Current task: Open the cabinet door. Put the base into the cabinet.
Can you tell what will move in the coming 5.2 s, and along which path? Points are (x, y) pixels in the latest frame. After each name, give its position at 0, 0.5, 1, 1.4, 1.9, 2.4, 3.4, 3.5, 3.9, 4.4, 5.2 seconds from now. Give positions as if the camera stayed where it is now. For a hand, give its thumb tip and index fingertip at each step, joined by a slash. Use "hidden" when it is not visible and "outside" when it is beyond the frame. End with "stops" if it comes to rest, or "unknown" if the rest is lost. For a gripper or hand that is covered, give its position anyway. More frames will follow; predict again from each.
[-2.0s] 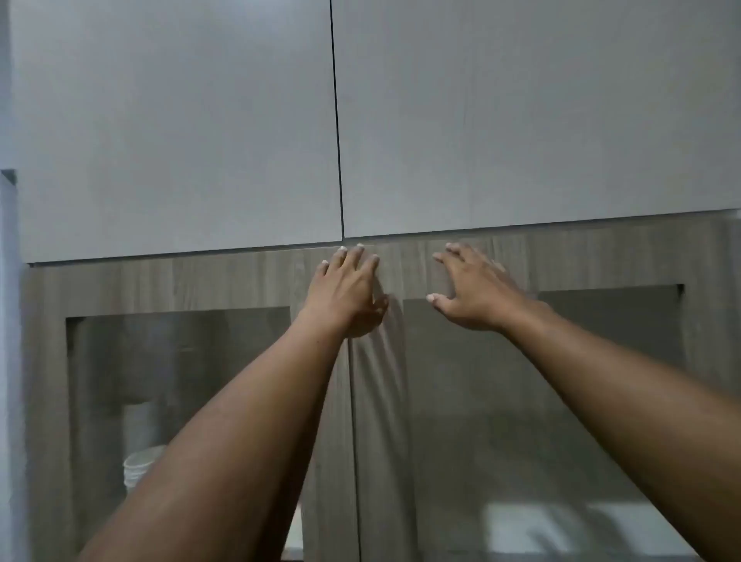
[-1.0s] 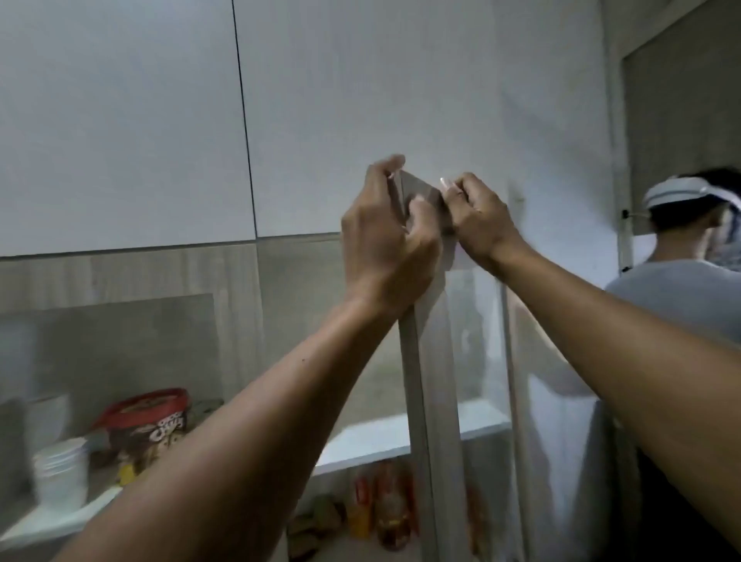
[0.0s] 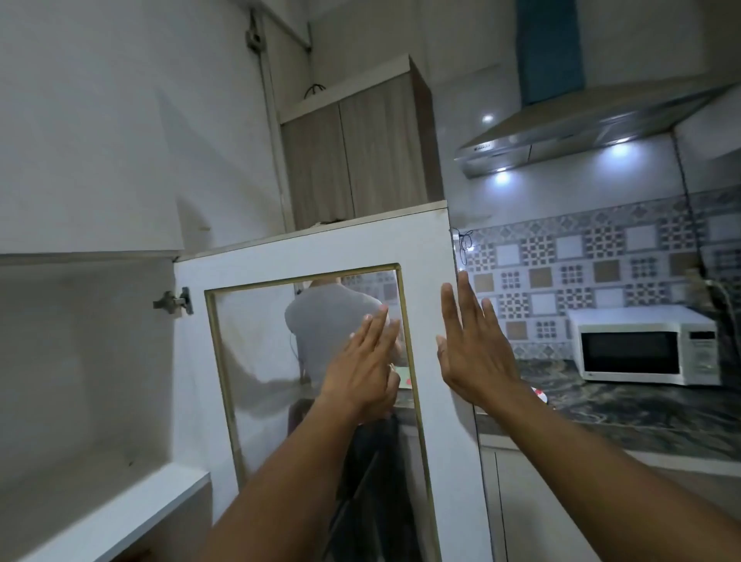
wood-framed glass cabinet door: (330, 429) (334, 419) (252, 438) stops
left hand: (398, 362)/(396, 313) (387, 393)/(382, 349) (339, 415)/(327, 366) outside unknown
right hand: (438, 336)/(454, 283) (446, 374)/(450, 325) (404, 383)/(396, 336) outside unknown

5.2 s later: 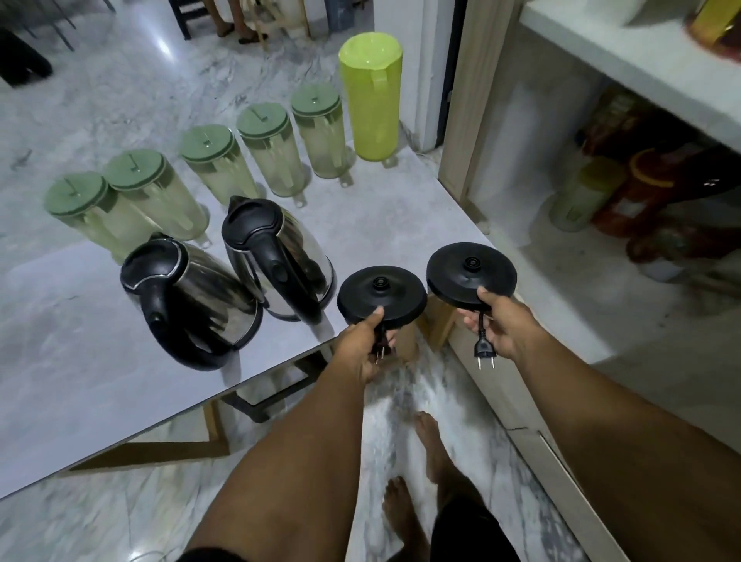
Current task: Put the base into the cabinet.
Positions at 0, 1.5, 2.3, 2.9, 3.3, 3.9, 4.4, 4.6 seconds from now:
round black kettle base: (382, 295) hidden hidden outside outside hidden hidden hidden

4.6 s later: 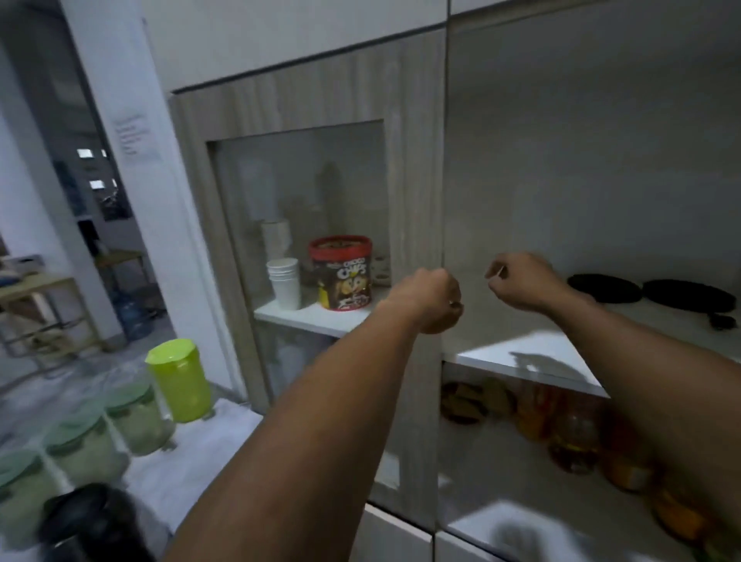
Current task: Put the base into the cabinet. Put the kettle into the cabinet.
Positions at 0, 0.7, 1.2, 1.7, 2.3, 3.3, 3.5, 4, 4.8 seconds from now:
steel electric kettle with black handle: hidden outside outside outside (592, 328) (632, 231) (624, 237) stops
steel electric kettle with black handle: (98, 530) (98, 530) (90, 548) (290, 513) outside (734, 230) (720, 241) (700, 239) (704, 244)
left hand: (457, 306)/(454, 303) outside outside (85, 541)/(88, 559) (585, 263)/(566, 281) (638, 210)/(633, 223) (637, 221)/(627, 231) (626, 219)/(612, 226) (629, 221)/(622, 227)
right hand: (492, 281)/(487, 281) (35, 552)/(102, 517) (91, 534)/(112, 531) (284, 478)/(305, 476) outside outside (735, 217)/(738, 239) (700, 219)/(711, 232) (709, 220)/(715, 234)

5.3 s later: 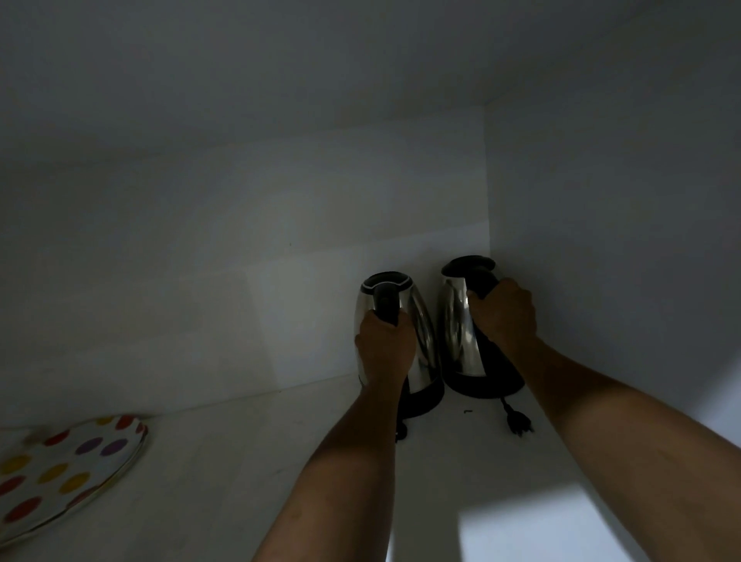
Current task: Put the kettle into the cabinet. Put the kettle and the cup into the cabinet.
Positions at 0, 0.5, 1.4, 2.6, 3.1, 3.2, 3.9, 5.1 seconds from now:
lime green plastic pitcher: outside outside outside hidden hidden hidden hidden (298, 394)
left hand: (400, 311)/(396, 321) (422, 341)/(384, 296) unknown
right hand: (466, 292)/(488, 302) (475, 341)/(489, 283) unknown

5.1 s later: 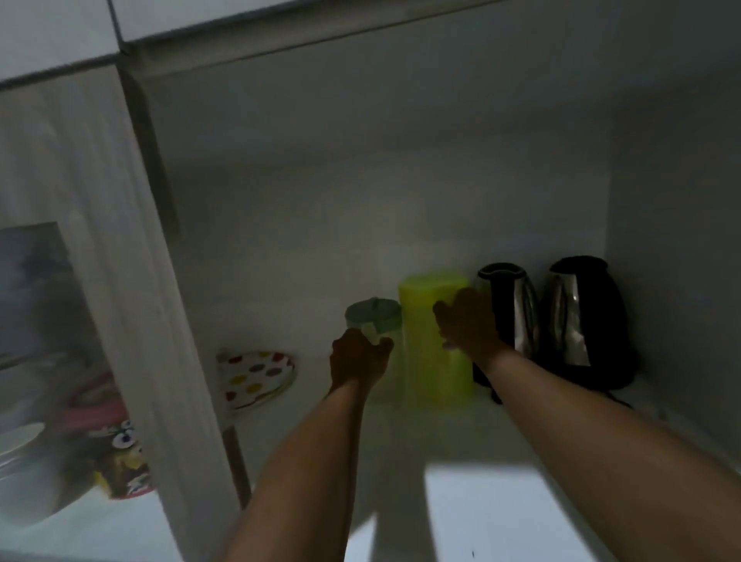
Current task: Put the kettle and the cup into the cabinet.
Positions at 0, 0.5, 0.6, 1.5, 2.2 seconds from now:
lime green plastic pitcher: (437, 340) (436, 322) stops
clear cup with green lid: (376, 345) (383, 336) (383, 336) (389, 311) (389, 311)
left hand: (389, 337)/(368, 345) (394, 326)/(378, 334) (397, 328)/(374, 331) outside unknown
right hand: (438, 305)/(449, 315) (433, 309)/(445, 306) (432, 309)/(457, 296) outside outside

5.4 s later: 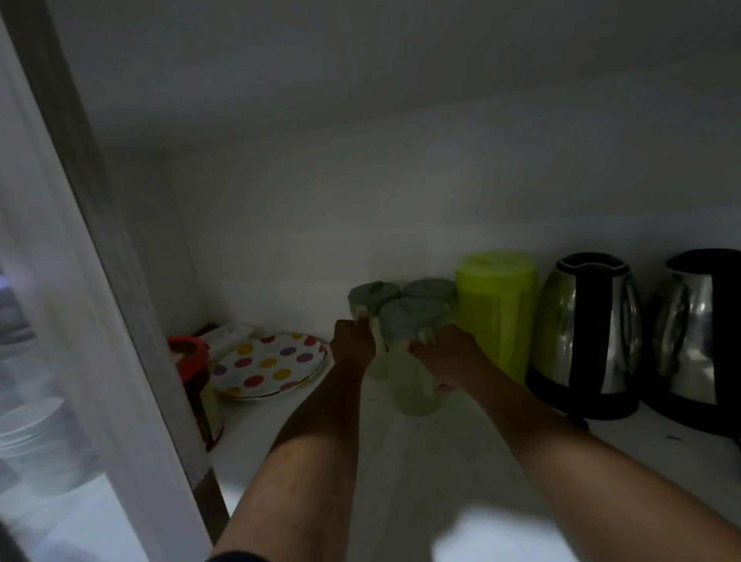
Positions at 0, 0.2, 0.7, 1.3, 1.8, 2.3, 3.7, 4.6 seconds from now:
clear cup with green lid: outside outside outside outside outside outside hidden (490, 395)
left hand: (366, 311)/(360, 329) (355, 315)/(342, 336) (376, 394)/(376, 386) unknown
right hand: (404, 339)/(425, 351) (397, 332)/(420, 347) (418, 387)/(445, 362) unknown

